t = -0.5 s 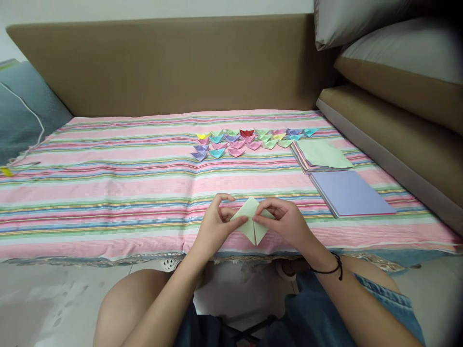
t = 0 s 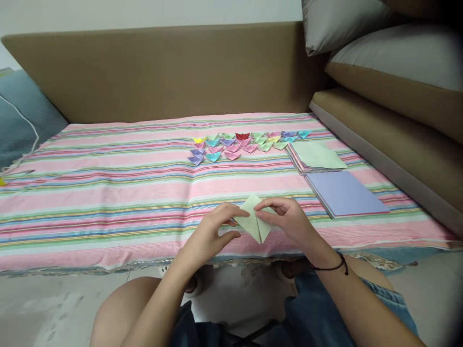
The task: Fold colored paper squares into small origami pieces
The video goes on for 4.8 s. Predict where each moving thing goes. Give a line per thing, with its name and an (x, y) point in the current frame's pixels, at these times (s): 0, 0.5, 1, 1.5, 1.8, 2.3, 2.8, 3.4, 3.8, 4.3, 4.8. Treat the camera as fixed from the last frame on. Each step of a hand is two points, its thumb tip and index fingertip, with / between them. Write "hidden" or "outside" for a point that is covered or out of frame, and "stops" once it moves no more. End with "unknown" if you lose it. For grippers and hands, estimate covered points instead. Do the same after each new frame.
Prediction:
light green folded origami paper: (254, 218) (253, 215) (254, 214) (257, 213) (247, 214) (245, 212) (246, 217) (246, 228) (250, 225) (249, 220) (242, 212)
left hand: (243, 231)/(251, 215) (244, 214)/(237, 216) (246, 214)/(229, 209) (243, 214)/(231, 202) (242, 212)/(229, 207) (245, 223)/(243, 207) (246, 215)/(244, 217) (247, 214)/(246, 218) (247, 218)/(245, 220) (251, 220)/(239, 212) (241, 210)/(230, 202)
right hand: (257, 213)/(256, 210) (255, 215)/(253, 212) (252, 212)/(263, 205) (254, 211)/(267, 198) (249, 218)/(253, 209) (253, 217)/(250, 205) (252, 215)/(253, 216) (250, 217)/(249, 222) (258, 210)/(262, 216) (252, 216)/(253, 212) (247, 219)/(250, 205)

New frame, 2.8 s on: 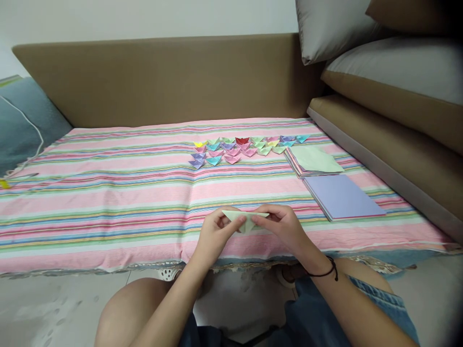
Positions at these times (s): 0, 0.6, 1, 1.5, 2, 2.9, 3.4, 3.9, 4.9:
light green folded origami paper: (246, 220) (245, 230) (250, 227) (249, 222) (241, 214) (243, 216) (246, 208) (244, 210) (255, 215)
left hand: (246, 217)/(244, 219) (246, 217)/(246, 221) (247, 221)/(245, 223) (250, 222)/(239, 215) (241, 213)/(230, 205) (239, 210)/(238, 216) (246, 221)/(251, 214) (251, 221)/(247, 204) (247, 219)/(251, 212)
right hand: (252, 218)/(252, 219) (249, 220)/(249, 224) (258, 212)/(261, 219) (251, 218)/(252, 215) (247, 221)/(250, 208) (247, 221)/(245, 216) (251, 213)/(251, 208) (249, 215)/(247, 211) (253, 217)/(248, 207)

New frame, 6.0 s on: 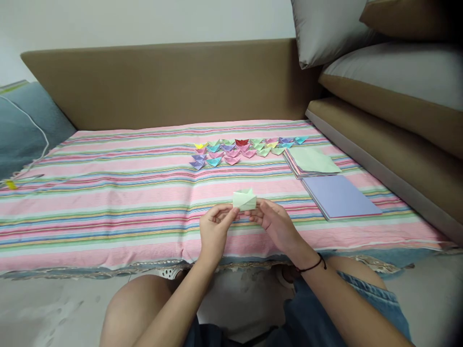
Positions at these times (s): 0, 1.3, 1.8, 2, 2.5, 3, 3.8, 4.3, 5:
light green folded origami paper: (245, 200) (247, 214) (247, 215) (247, 215) (253, 219) (243, 220) (239, 218) (242, 212) (247, 212)
left hand: (239, 210)/(236, 208) (246, 217)/(242, 220) (250, 221)/(241, 228) (251, 222)/(234, 230) (257, 228)/(247, 232) (249, 218)/(246, 224) (237, 208)/(231, 205) (237, 209)/(229, 208) (244, 222)/(247, 210)
right hand: (257, 203)/(248, 202) (247, 216)/(250, 211) (247, 215)/(270, 221) (248, 216)/(267, 222) (257, 209)/(265, 217) (248, 214)/(249, 219) (245, 218)/(248, 214) (253, 212)/(250, 205) (255, 210)/(256, 200)

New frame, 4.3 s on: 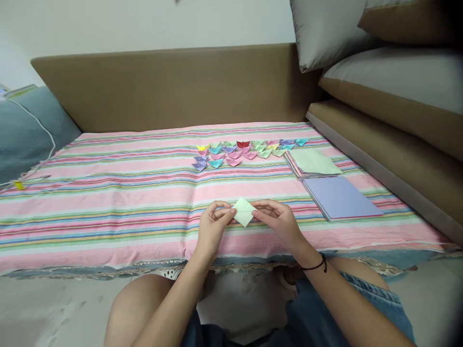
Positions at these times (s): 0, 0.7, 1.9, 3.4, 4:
left hand: (238, 209)/(231, 209) (245, 222)/(248, 211) (248, 221)/(245, 215) (239, 216)/(240, 214) (246, 220)/(244, 220)
right hand: (254, 212)/(251, 205) (256, 210)/(257, 201) (251, 213)/(256, 203) (249, 222)/(246, 208) (250, 220)/(248, 217)

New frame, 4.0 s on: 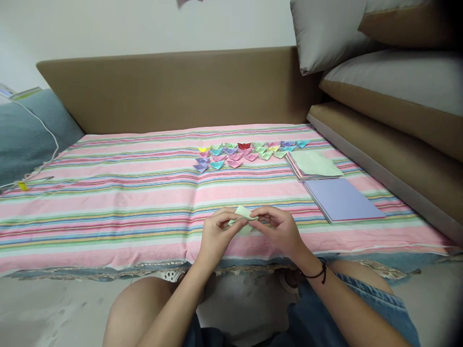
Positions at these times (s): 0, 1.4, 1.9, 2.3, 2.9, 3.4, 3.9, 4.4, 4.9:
light green folded origami paper: (243, 218) (246, 222) (248, 224) stops
left hand: (248, 221)/(246, 222) (250, 223)/(250, 218) (248, 219)/(246, 212) (244, 216)/(242, 210) (245, 218)/(244, 216) (249, 220)/(248, 218) (245, 217)/(244, 216) (244, 216)/(229, 211) (245, 216)/(231, 213)
right hand: (251, 222)/(250, 218) (252, 220)/(249, 214) (253, 220)/(249, 216) (250, 225)/(245, 221) (251, 221)/(251, 223) (253, 219)/(254, 221) (252, 220)/(258, 206) (254, 218)/(257, 207) (258, 214)/(252, 203)

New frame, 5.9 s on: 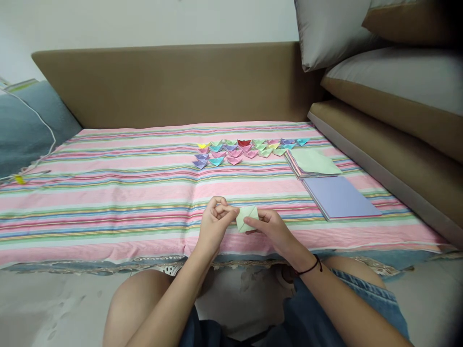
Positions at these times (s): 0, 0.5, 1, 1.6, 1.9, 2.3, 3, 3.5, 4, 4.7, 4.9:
light green folded origami paper: (247, 219) (253, 211) (249, 212) (246, 206) (244, 210) (242, 208) (247, 207) (247, 206) (248, 204) (246, 209) (244, 207)
left hand: (240, 209)/(227, 207) (249, 219)/(233, 210) (251, 220)/(243, 214) (248, 216)/(242, 214) (249, 216)/(247, 219) (246, 215)/(245, 217) (244, 213)/(240, 214) (245, 212)/(243, 212) (240, 209)/(241, 205) (246, 219)/(250, 210) (245, 216)/(248, 215)
right hand: (245, 219)/(244, 221) (252, 212)/(252, 211) (249, 214)/(254, 220) (251, 212)/(250, 213) (248, 217)/(249, 220) (243, 222)/(246, 218) (246, 221)/(248, 219) (246, 220)/(246, 207) (253, 216)/(250, 198) (255, 217)/(250, 214) (253, 219)/(249, 213)

